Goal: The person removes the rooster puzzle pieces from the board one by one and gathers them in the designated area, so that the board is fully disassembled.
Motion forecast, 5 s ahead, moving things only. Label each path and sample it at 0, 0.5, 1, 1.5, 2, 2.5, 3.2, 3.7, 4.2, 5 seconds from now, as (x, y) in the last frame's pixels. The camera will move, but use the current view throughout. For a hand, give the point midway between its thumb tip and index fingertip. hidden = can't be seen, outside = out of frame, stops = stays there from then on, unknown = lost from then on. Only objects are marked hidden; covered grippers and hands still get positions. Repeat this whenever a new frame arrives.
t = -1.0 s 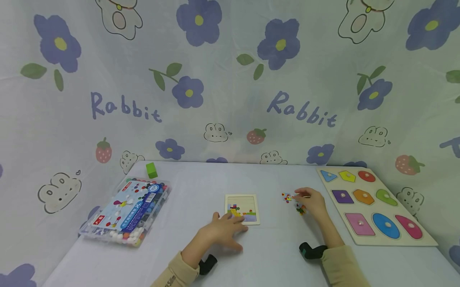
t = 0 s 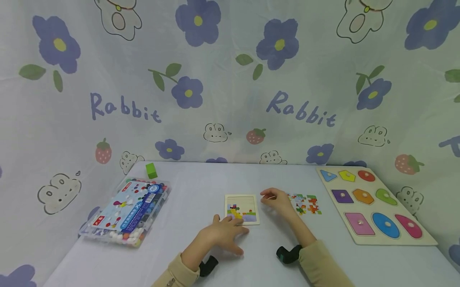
dark-patterned edge puzzle piece: (233, 208) (233, 208) (233, 208) (235, 205) (245, 202) (264, 201) (284, 202) (288, 208) stops
right hand: (258, 199) (240, 204) (230, 210) (233, 204) (245, 200) (264, 199) (285, 199) (290, 207) (286, 201) (257, 207)

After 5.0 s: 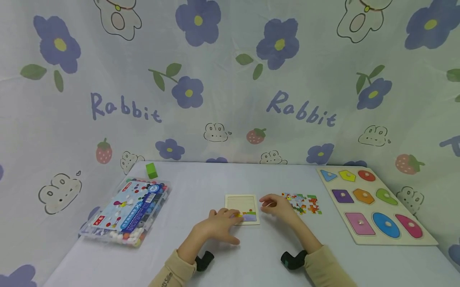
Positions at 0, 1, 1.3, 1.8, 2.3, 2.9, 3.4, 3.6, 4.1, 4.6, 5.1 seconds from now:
purple and green corner puzzle piece: (251, 216) (251, 216) (251, 215) (254, 213) (265, 210) (278, 211) (291, 209) (301, 209) (315, 219) (319, 221) (319, 222)
right hand: (257, 207) (245, 220) (247, 218) (252, 210) (264, 209) (277, 209) (293, 208) (300, 208) (315, 217) (320, 217) (302, 203)

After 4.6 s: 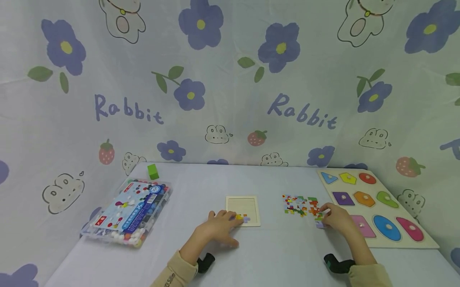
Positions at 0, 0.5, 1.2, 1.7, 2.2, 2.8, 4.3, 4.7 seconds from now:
yellow and purple edge puzzle piece: (242, 218) (242, 218) (242, 218) (242, 218) (242, 218) (242, 218) (286, 209) (300, 218)
left hand: (236, 237) (237, 235) (230, 229) (227, 232) (227, 232) (229, 231) (226, 237) (225, 239)
right hand: (320, 219) (303, 205) (269, 206) (250, 212) (242, 219) (241, 222) (287, 211) (301, 219)

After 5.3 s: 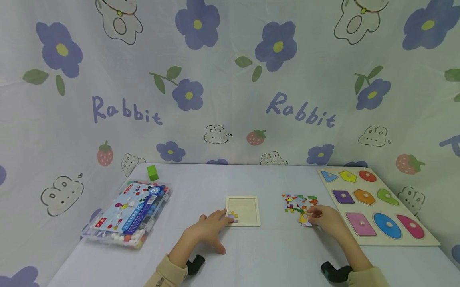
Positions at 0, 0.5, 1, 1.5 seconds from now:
right hand: (307, 219) (293, 209) (262, 208) (235, 216)

